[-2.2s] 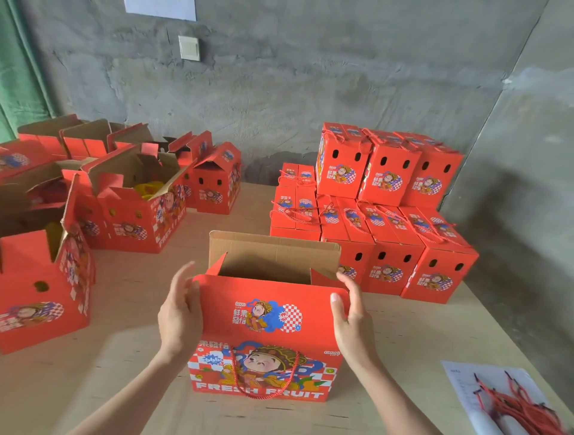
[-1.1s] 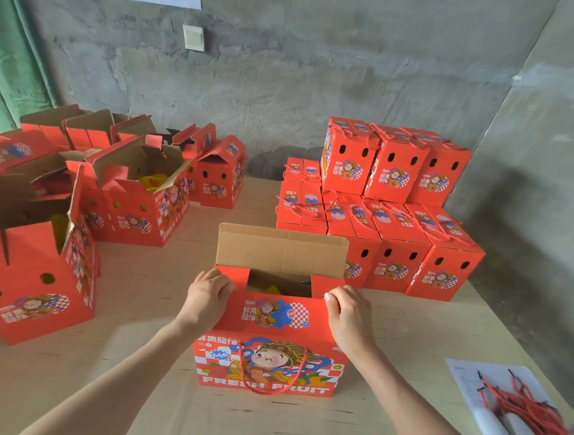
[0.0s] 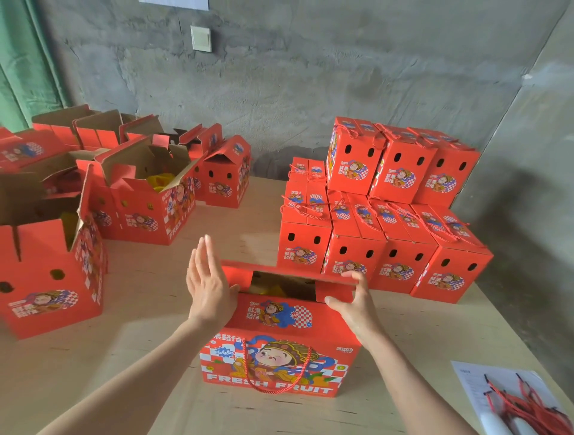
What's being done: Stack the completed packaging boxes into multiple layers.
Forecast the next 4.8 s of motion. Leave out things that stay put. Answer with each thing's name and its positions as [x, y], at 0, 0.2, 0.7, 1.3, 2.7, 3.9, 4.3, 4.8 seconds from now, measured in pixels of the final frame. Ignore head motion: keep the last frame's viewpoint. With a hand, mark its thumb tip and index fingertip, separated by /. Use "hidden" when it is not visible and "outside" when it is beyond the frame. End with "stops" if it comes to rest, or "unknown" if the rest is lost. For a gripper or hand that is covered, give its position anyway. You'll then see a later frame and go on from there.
left hand: [231, 283]/[209, 235] [255, 289]/[244, 267] [264, 294]/[259, 257] [265, 289]/[265, 258] [240, 286]/[250, 262] [284, 291]/[292, 261] [284, 291]/[288, 261] [281, 283]/[289, 260]
right hand: [324, 298]/[340, 274] [323, 297]/[335, 287] [317, 294]/[307, 273] [318, 292]/[302, 273] [300, 289]/[286, 270] [323, 298]/[306, 281] [323, 297]/[306, 279] [320, 301]/[306, 281]

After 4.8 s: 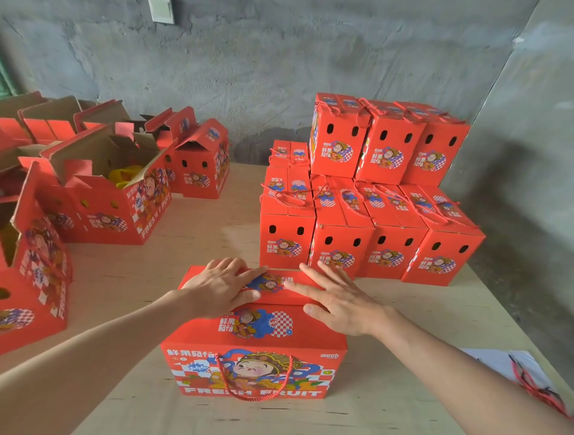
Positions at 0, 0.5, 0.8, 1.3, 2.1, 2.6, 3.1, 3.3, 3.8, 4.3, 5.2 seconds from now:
red fruit gift box with rope handles: [256, 334] [256, 333] [254, 334] [252, 335] [277, 326] [279, 326] [284, 331] [280, 332] [279, 330] [284, 333] [229, 293]
left hand: [256, 289]/[267, 259] [243, 275]/[243, 253] [244, 278]/[242, 253] [281, 318]/[272, 287] [231, 295]/[204, 297] [230, 307]/[247, 309] [238, 308]/[248, 293] [221, 315]/[234, 308] [205, 307]/[210, 294] [239, 304]/[253, 301] [175, 256]/[170, 238]
right hand: [303, 303]/[285, 283] [302, 300]/[286, 281] [289, 315]/[281, 284] [287, 312]/[274, 287] [316, 293]/[318, 304] [295, 287]/[296, 287] [262, 285]/[257, 284] [227, 323]/[251, 313] [245, 296]/[242, 297] [253, 226]/[259, 234] [183, 144]/[175, 138]

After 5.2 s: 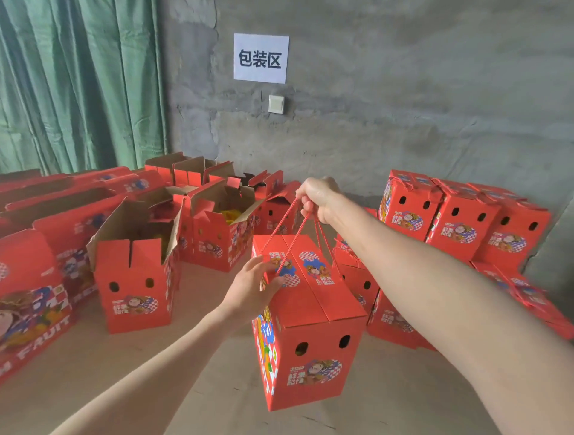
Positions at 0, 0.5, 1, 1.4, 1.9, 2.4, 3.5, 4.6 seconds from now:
red fruit gift box with rope handles: [307, 318] [279, 286] [278, 289] [286, 273] [307, 249] [323, 226] stops
red fruit gift box with rope handles: [280, 209] [280, 209] [280, 209] [280, 209] [280, 209] [280, 209] [283, 212] [279, 281]
left hand: [281, 275]/[275, 262] [260, 293]/[261, 265] [256, 292]/[265, 282] [261, 272]/[268, 267] [272, 262]/[285, 243] [253, 218]/[261, 204] [242, 221]/[248, 218] [247, 250]/[253, 248]
right hand: [302, 199]/[300, 195] [285, 218]/[284, 220] [263, 282]/[274, 257] [282, 297]/[269, 266] [301, 270]/[294, 242] [321, 241]/[315, 217] [274, 227]/[276, 224] [295, 286]/[294, 313]

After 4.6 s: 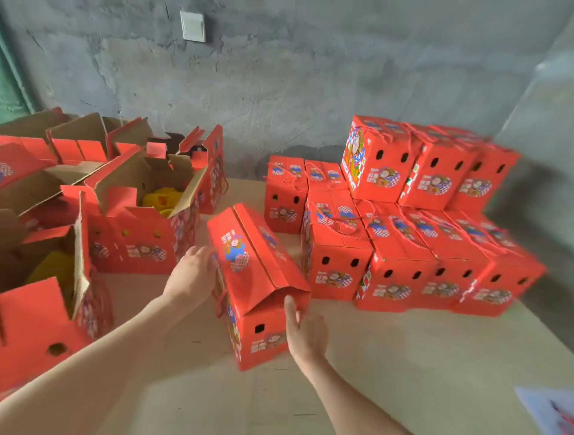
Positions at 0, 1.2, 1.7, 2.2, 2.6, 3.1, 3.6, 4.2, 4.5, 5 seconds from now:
red fruit gift box with rope handles: [258, 285] [312, 367] [310, 366] [309, 364] stops
left hand: [209, 260]/[216, 252] [238, 332]/[263, 329] unknown
right hand: [287, 295]/[294, 332] [398, 343]/[381, 328] unknown

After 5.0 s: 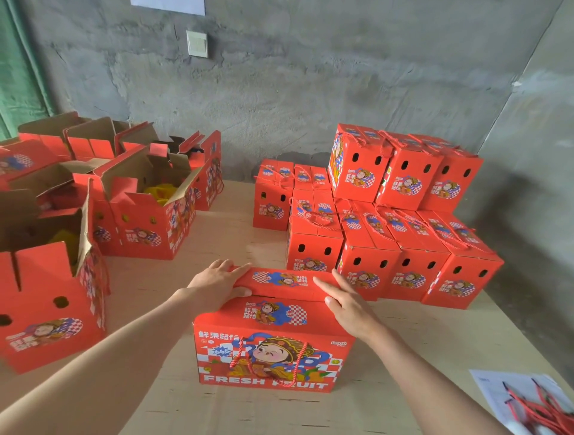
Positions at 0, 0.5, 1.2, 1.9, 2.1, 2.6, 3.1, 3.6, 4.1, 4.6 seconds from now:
red fruit gift box with rope handles: [274, 329] [275, 328] [276, 327] [283, 328] [292, 325] [298, 333] [296, 332] [294, 336] [292, 346] [292, 309]
left hand: [252, 288]/[250, 260] [246, 282]/[250, 262] [275, 294]/[283, 271] [275, 301]/[278, 281] [269, 287]/[272, 267] [245, 279]/[238, 291] [252, 320]/[254, 332] [237, 301]/[244, 303] [253, 229]/[265, 216] [248, 250]/[252, 243]
right hand: [325, 294]/[312, 275] [323, 294]/[313, 278] [297, 301]/[290, 277] [320, 287]/[316, 273] [324, 310]/[328, 281] [280, 352]/[323, 307] [312, 300]/[306, 310] [308, 222]/[299, 229] [269, 248]/[264, 247] [284, 152]/[282, 158]

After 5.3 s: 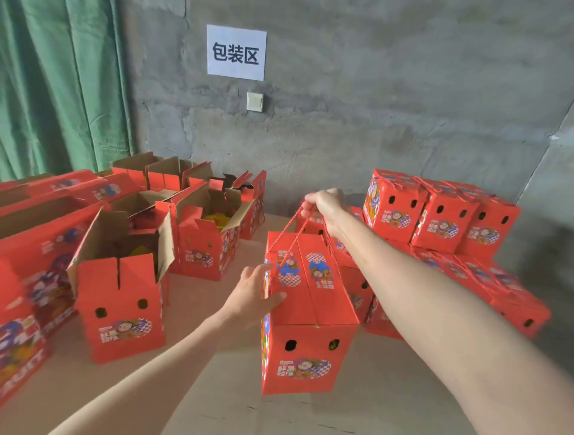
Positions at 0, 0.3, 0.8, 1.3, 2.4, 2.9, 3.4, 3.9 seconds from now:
red fruit gift box with rope handles: [307, 310] [294, 314] [290, 315] [290, 295] [308, 257] [306, 263] stops
open red fruit gift box: [123, 287] [123, 287] [123, 287] [123, 287] [123, 287] [123, 287] [134, 285] [151, 286]
left hand: [282, 292]/[272, 264] [269, 336]/[266, 298] [266, 324]/[271, 315] [260, 318]/[272, 300] [286, 280]/[294, 253] [197, 258]/[199, 239] [85, 271]/[67, 250] [120, 274]/[119, 269]
right hand: [308, 201]/[306, 201] [302, 237]/[298, 241] [297, 334]/[274, 308] [297, 313]/[276, 280] [296, 272]/[298, 247] [216, 267]/[212, 247] [149, 279]/[137, 237] [113, 256]/[115, 267]

